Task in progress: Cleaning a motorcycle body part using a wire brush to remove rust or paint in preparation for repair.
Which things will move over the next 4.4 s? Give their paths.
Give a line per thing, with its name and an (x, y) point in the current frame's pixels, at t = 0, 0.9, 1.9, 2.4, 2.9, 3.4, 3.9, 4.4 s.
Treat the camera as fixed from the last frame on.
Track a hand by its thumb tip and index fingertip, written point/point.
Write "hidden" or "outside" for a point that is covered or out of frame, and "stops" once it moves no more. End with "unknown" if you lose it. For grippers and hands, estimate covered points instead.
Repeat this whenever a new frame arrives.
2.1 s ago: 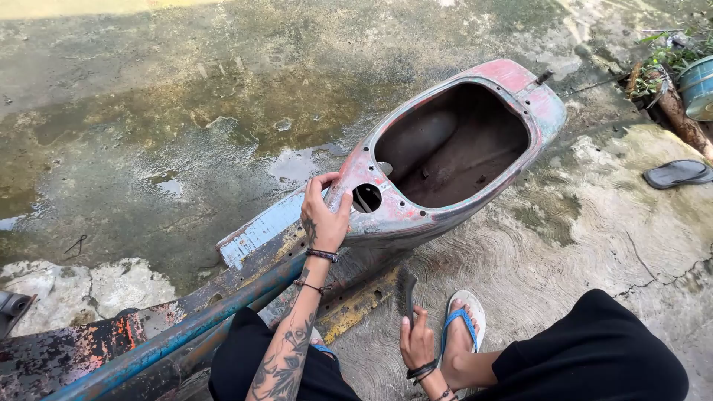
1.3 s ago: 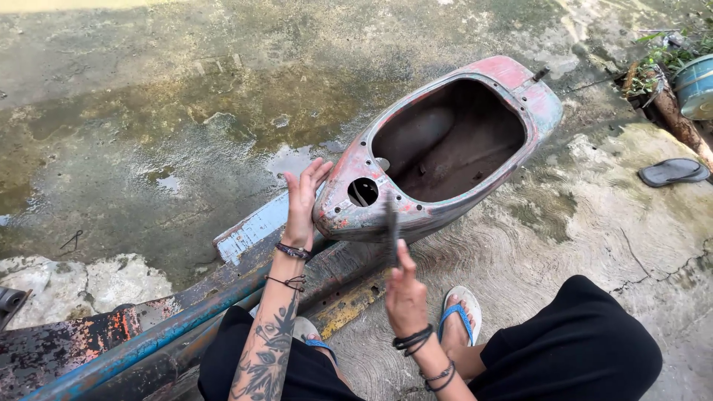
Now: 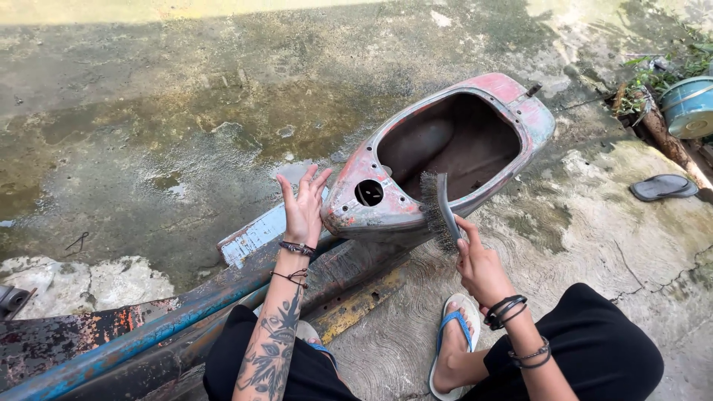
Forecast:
wire brush with red handle: (448, 219) (410, 191) (388, 156) (419, 190) (428, 192) (403, 163) (391, 146) (384, 140)
left hand: (273, 176)/(317, 162) (274, 179)/(316, 166) (276, 173)/(316, 164) (285, 174)/(322, 164) (319, 176)/(332, 167) (323, 176)/(337, 166) stops
right hand: (461, 244)/(453, 220) (423, 207)/(408, 189) (393, 161)/(383, 147) (430, 200)/(415, 183) (441, 194)/(424, 190) (409, 166)/(395, 157) (395, 151)/(383, 139) (390, 147)/(379, 134)

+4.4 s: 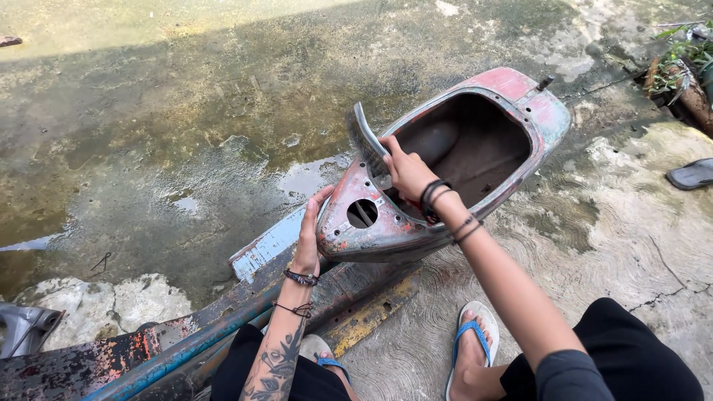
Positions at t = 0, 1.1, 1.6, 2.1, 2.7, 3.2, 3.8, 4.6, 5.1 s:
wire brush with red handle: (381, 153) (425, 114) (432, 119) (443, 105) (431, 118) (433, 114) (426, 127) (399, 141) (460, 106)
left hand: (312, 199)/(333, 186) (338, 209)/(332, 188) (337, 210)/(333, 191) stops
right hand: (387, 160)/(376, 146) (428, 119)/(427, 106) (435, 126)/(432, 109) (446, 116)/(445, 99) (435, 125)/(430, 108) (435, 125)/(433, 105) (426, 136)/(422, 120) (405, 153)/(404, 134) (461, 119)/(465, 104)

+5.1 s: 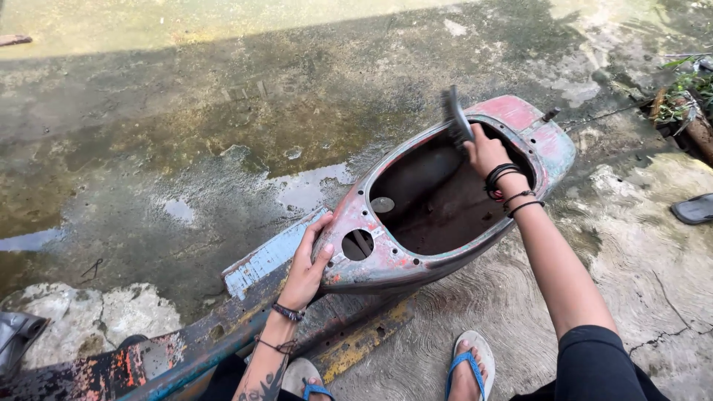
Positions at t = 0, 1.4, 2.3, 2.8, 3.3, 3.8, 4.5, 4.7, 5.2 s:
wire brush with red handle: (465, 131) (471, 126) (449, 133) (548, 130) (578, 185) (558, 153) (560, 181) (549, 162) (539, 207)
left hand: (331, 243)/(332, 219) (331, 242)/(330, 212) (334, 241)/(333, 214) (333, 243)/(333, 217) (333, 242)/(331, 215) (335, 241)/(334, 215) (337, 238)/(337, 216) (339, 236)/(339, 217) (348, 234)/(344, 215)
right hand: (465, 144)/(470, 129) (470, 137)/(476, 125) (452, 148)/(455, 131) (551, 140)/(561, 136) (587, 195)/(594, 208) (559, 162)/(570, 171) (565, 192)/(572, 195) (552, 171)/(557, 176) (540, 225)/(543, 226)

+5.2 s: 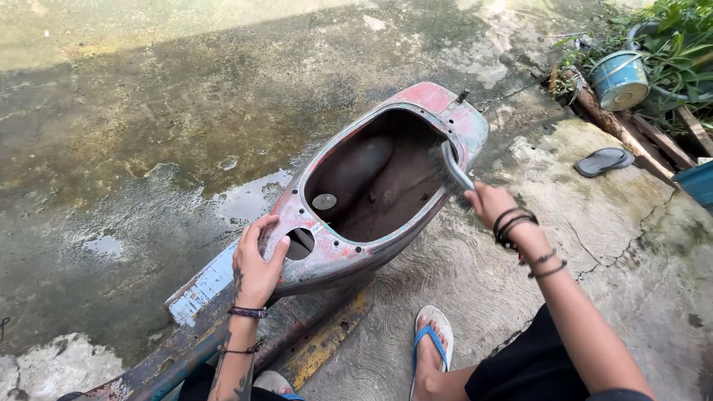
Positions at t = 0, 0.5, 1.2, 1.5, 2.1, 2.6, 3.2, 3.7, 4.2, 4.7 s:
wire brush with red handle: (462, 182) (446, 213) (477, 181) (473, 149) (472, 142) (432, 106) (413, 94) (464, 127) (522, 159) (480, 179)
left hand: (285, 237)/(278, 218) (336, 254)/(332, 235) (393, 260)/(394, 240) (387, 247)/(397, 228) (396, 250)/(400, 228) (395, 245)/(401, 231) (387, 255)/(400, 232) (395, 243)/(400, 230) (402, 245)/(412, 240) (348, 245)/(352, 231)
right hand: (465, 198)/(469, 199) (451, 228)/(457, 228) (484, 197)/(479, 167) (482, 159)/(474, 137) (483, 155)/(474, 134) (444, 119)/(432, 97) (425, 105)/(410, 85) (478, 142)/(465, 121) (530, 168)/(534, 144) (499, 192)/(493, 185)

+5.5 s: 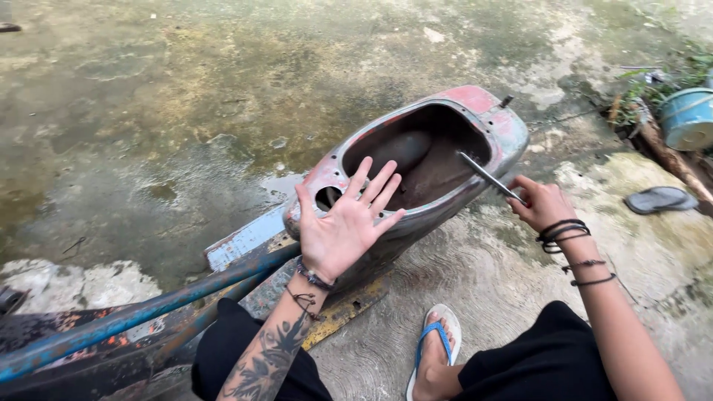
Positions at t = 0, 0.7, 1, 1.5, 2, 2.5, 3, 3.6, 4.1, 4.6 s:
wire brush with red handle: (501, 187) (408, 209) (353, 193) (334, 208) (337, 210) (360, 215) (380, 200) (373, 189) (362, 180) (377, 203)
left hand: (294, 178)/(373, 155) (343, 198)/(348, 206) (350, 173)/(338, 159) (352, 204)/(347, 190) (352, 212)/(349, 200) (367, 221)/(358, 214) (378, 175)/(369, 199) (315, 167)/(311, 164) (326, 186)/(319, 170) (325, 187)/(316, 169)
right hand: (512, 201)/(511, 190) (410, 231)/(414, 209) (359, 256)/(353, 203) (403, 186)/(401, 176) (405, 189)/(401, 178) (419, 181)/(416, 172) (380, 212)/(382, 186) (383, 202)/(382, 188) (359, 185)/(352, 156) (378, 211)/(367, 178)

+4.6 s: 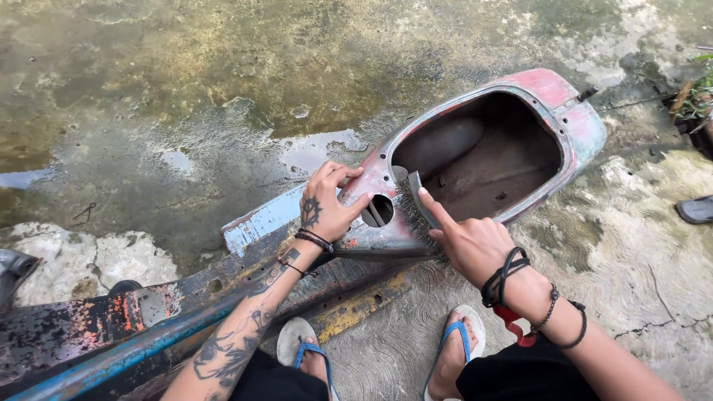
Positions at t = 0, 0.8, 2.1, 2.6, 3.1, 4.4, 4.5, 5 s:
wire brush with red handle: (435, 225) (428, 232) (387, 204) (375, 179) (402, 198) (401, 176) (397, 167) (430, 220)
left hand: (370, 195)/(361, 172) (371, 193)/(359, 169) (423, 223)/(439, 224) (408, 204)/(422, 196) (422, 231)/(431, 225) (367, 201)/(351, 174) stops

